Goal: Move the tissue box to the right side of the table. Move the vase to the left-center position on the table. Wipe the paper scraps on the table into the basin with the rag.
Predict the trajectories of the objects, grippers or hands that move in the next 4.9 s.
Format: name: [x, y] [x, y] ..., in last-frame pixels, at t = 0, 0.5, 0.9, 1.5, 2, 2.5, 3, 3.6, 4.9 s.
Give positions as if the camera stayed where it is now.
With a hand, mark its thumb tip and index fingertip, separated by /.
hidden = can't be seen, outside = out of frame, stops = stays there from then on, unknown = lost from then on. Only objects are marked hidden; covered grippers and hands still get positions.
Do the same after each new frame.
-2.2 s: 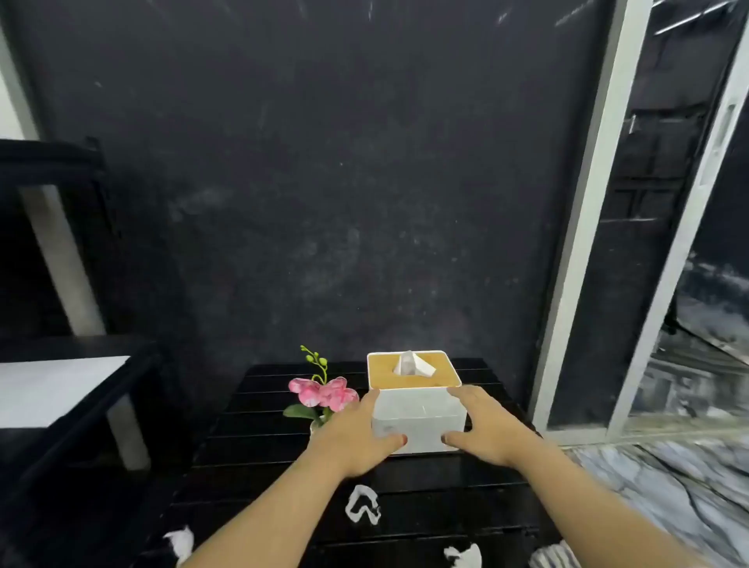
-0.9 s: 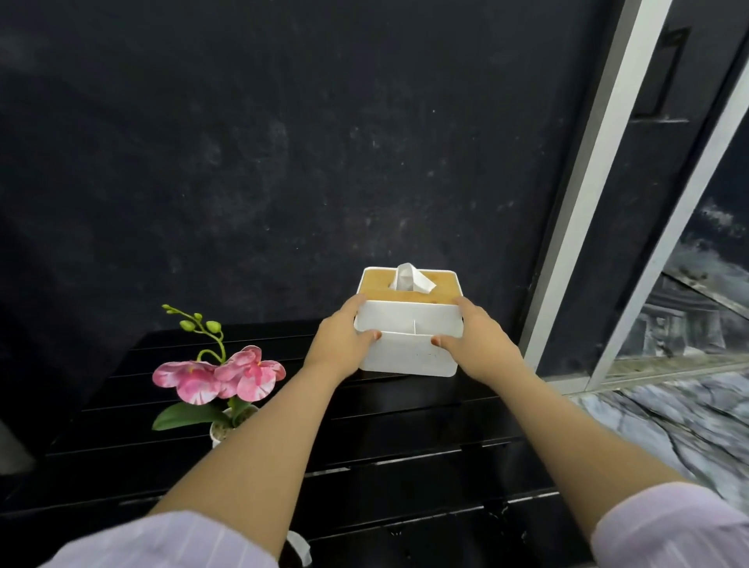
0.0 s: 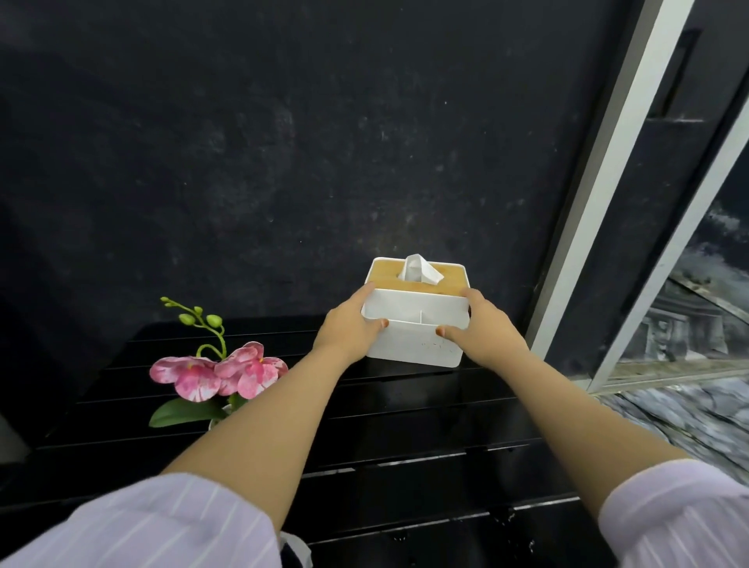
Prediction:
small white vase with pink orchid: [222, 419] [222, 419] [222, 419] [239, 415] [282, 382] [307, 349] [324, 331] [328, 325] [320, 336]
left hand: [382, 316]/[369, 277] [345, 453]/[319, 385] [273, 470]/[245, 441] [260, 410]/[231, 399] [303, 380]/[282, 368] [325, 351]/[304, 342] [340, 332]/[314, 331] [341, 324]/[313, 326] outside
right hand: [434, 328]/[457, 292] [358, 416]/[374, 359] [336, 437]/[353, 391] [335, 435]/[352, 390] [334, 432]/[351, 386] [334, 434]/[351, 387] [336, 433]/[353, 386] [336, 434]/[352, 387] outside

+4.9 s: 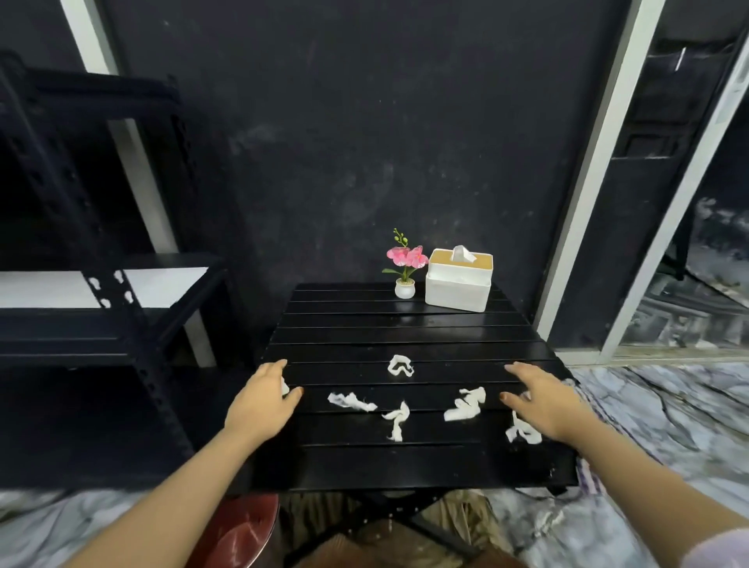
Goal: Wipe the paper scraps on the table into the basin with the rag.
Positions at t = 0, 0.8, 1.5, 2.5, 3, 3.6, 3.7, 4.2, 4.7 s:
blue and white checked rag: [582, 451] [574, 429] [535, 427] [498, 421] [519, 393] [406, 389] [394, 393] [463, 371] [414, 355]
curled white paper scrap: [400, 365] [400, 365] [400, 365] [400, 365] [400, 365] [376, 371] [363, 376] stops
twisted white paper scrap: [397, 420] [397, 420] [397, 420] [397, 420] [397, 420] [392, 425] [391, 429] stops
crumpled white paper scrap: [466, 404] [466, 404] [466, 404] [466, 404] [466, 404] [403, 415] [401, 415] [392, 414] [392, 414]
folded white paper scrap: [523, 430] [523, 430] [519, 433] [446, 430] [446, 430] [438, 440] [427, 442] stops
left hand: [300, 385]/[284, 358] [290, 421]/[276, 394] [290, 421]/[277, 393] [287, 413]/[273, 385] [285, 405]/[267, 379] [284, 405]/[265, 379] [285, 404]/[266, 379] [287, 400]/[270, 370] [290, 404]/[274, 372]
right hand: [500, 393]/[504, 362] [574, 407]/[570, 386] [526, 414]/[527, 390] [517, 382]/[502, 378] [526, 382]/[529, 368] [412, 380]/[402, 356] [400, 384]/[387, 361] [477, 350]/[472, 340] [420, 343]/[412, 330]

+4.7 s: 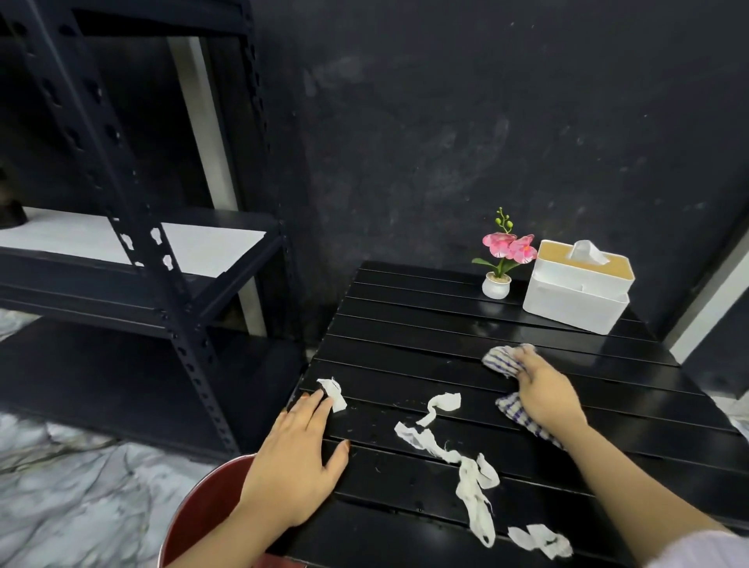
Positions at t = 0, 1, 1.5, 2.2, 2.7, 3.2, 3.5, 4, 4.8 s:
blue and white checked rag: [516, 390] [485, 404] [497, 370] [387, 385] [385, 416] [560, 457] [635, 537] [499, 500] [418, 485]
curled white paper scrap: [441, 406] [470, 389] [493, 362] [389, 387] [388, 413] [560, 434] [630, 522] hidden hidden
long white paper scrap: [426, 442] [426, 442] [426, 442] [426, 442] [434, 472] [432, 468] [432, 468] [429, 466] [379, 455]
twisted white paper scrap: [474, 504] [474, 504] [474, 504] [474, 504] [474, 504] [474, 504] [474, 504] [460, 498] [374, 487]
folded white paper scrap: [541, 540] [541, 540] [541, 540] [541, 540] [541, 540] [541, 540] [541, 540] [481, 487] hidden
left hand: [346, 434]/[329, 382] [330, 382]/[333, 351] [349, 372]/[344, 342] [347, 372]/[344, 344] [340, 372]/[343, 346] [335, 415]/[337, 378] [328, 447]/[318, 401] [325, 457]/[315, 410] [324, 455]/[315, 405]
right hand: [522, 371]/[510, 349] [494, 373]/[472, 352] [503, 348]/[498, 332] [390, 368]/[369, 352] [392, 393]/[365, 381] [580, 414]/[554, 388] [659, 511]/[633, 471] [520, 492]/[509, 444] [450, 452]/[439, 419]

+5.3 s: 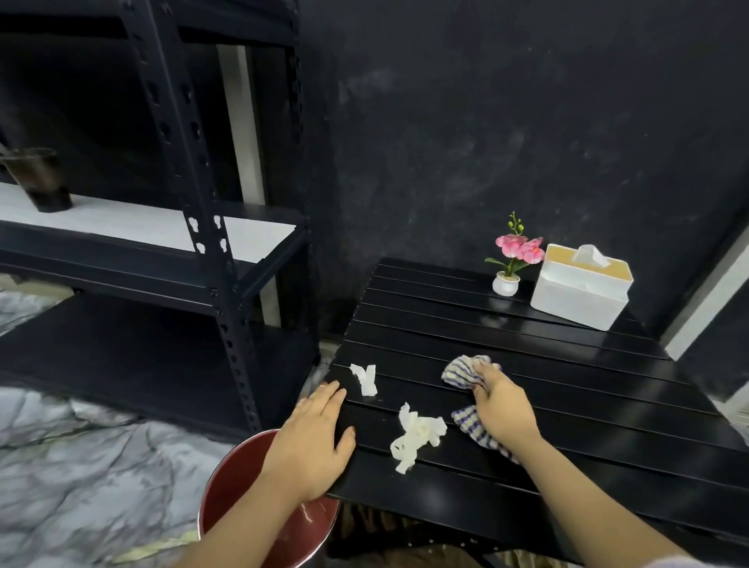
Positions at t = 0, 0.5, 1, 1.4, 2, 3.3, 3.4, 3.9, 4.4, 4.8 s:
blue and white checked rag: [474, 404] [392, 384] [398, 408] [539, 439] [506, 467] [305, 428] [305, 429] [449, 448] [427, 428] [410, 438]
small white paper scrap: [365, 378] [357, 394] [349, 416] [349, 415] [349, 415] hidden hidden hidden hidden hidden
twisted white paper scrap: [405, 451] [408, 452] [415, 472] [413, 470] [413, 470] hidden hidden hidden hidden hidden
left hand: [353, 418]/[343, 375] [354, 420]/[345, 373] [353, 421]/[345, 376] [355, 421]/[346, 377] [349, 433]/[339, 383] [272, 420]/[268, 375] [282, 419]/[277, 375] [374, 422]/[362, 375] [383, 420]/[368, 376] [384, 419]/[369, 376]
right hand: [478, 385]/[474, 362] [397, 371]/[377, 359] [396, 383]/[368, 376] [556, 403]/[524, 384] [512, 446]/[505, 410] [320, 405]/[319, 366] [326, 397]/[320, 369] [473, 414]/[464, 387] [426, 404]/[433, 373] [416, 418]/[405, 386]

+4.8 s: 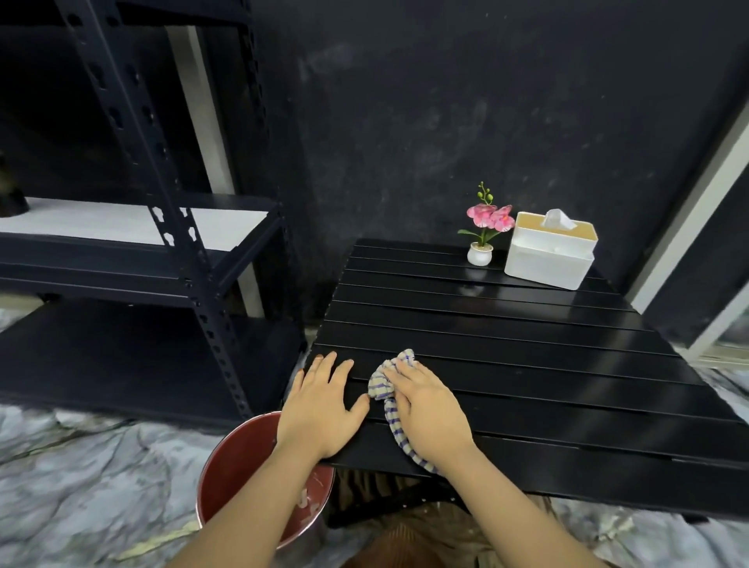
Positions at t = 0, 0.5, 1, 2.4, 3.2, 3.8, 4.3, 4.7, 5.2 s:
blue and white checked rag: [392, 403] [538, 420] [459, 398] [580, 413] [635, 395] [574, 412] [600, 359] [511, 345] [574, 361]
left hand: [366, 388]/[349, 350] [364, 387]/[348, 350] [366, 386]/[350, 350] [390, 380]/[377, 345] [390, 378]/[377, 342] [384, 363]/[369, 332] [379, 355]/[364, 324] [380, 355]/[365, 323] [376, 339]/[362, 311]
right hand: [396, 383]/[383, 356] [549, 403]/[533, 374] [471, 381]/[455, 352] [588, 396]/[564, 368] [648, 381]/[627, 359] [581, 396]/[557, 370] [611, 349]/[591, 330] [520, 334]/[501, 315] [585, 352]/[566, 334]

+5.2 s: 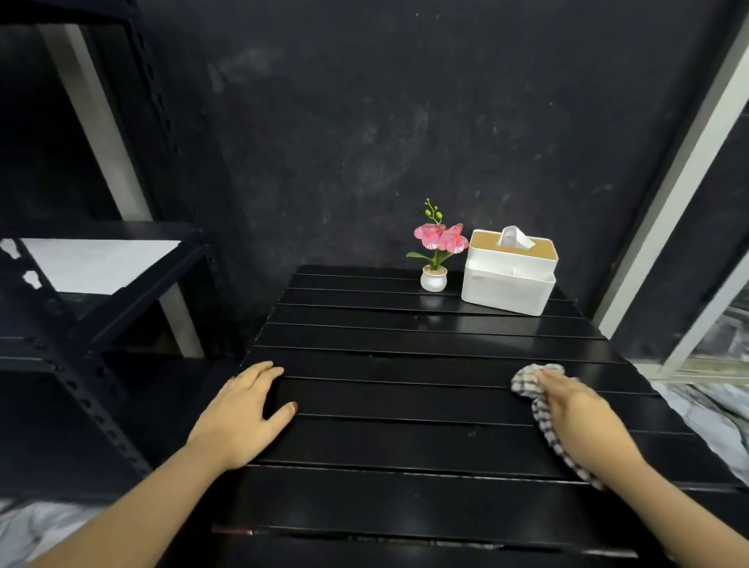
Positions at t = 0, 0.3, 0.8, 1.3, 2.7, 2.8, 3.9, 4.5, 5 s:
blue and white checked rag: [542, 410] [534, 367] [438, 344] [395, 405] [308, 461] [306, 476] [523, 498] [679, 523] [682, 522]
left hand: [296, 400]/[283, 361] [294, 398]/[283, 359] [296, 397]/[282, 358] [294, 398]/[281, 359] [275, 444]/[269, 395] [267, 471]/[259, 416] [262, 483]/[252, 429] stops
right hand: [553, 399]/[530, 375] [544, 352]/[529, 337] [445, 331]/[428, 317] [397, 386]/[375, 364] [317, 441]/[304, 397] [317, 455]/[303, 407] [542, 476]/[522, 440] [706, 509]/[682, 476] [711, 513]/[689, 482]

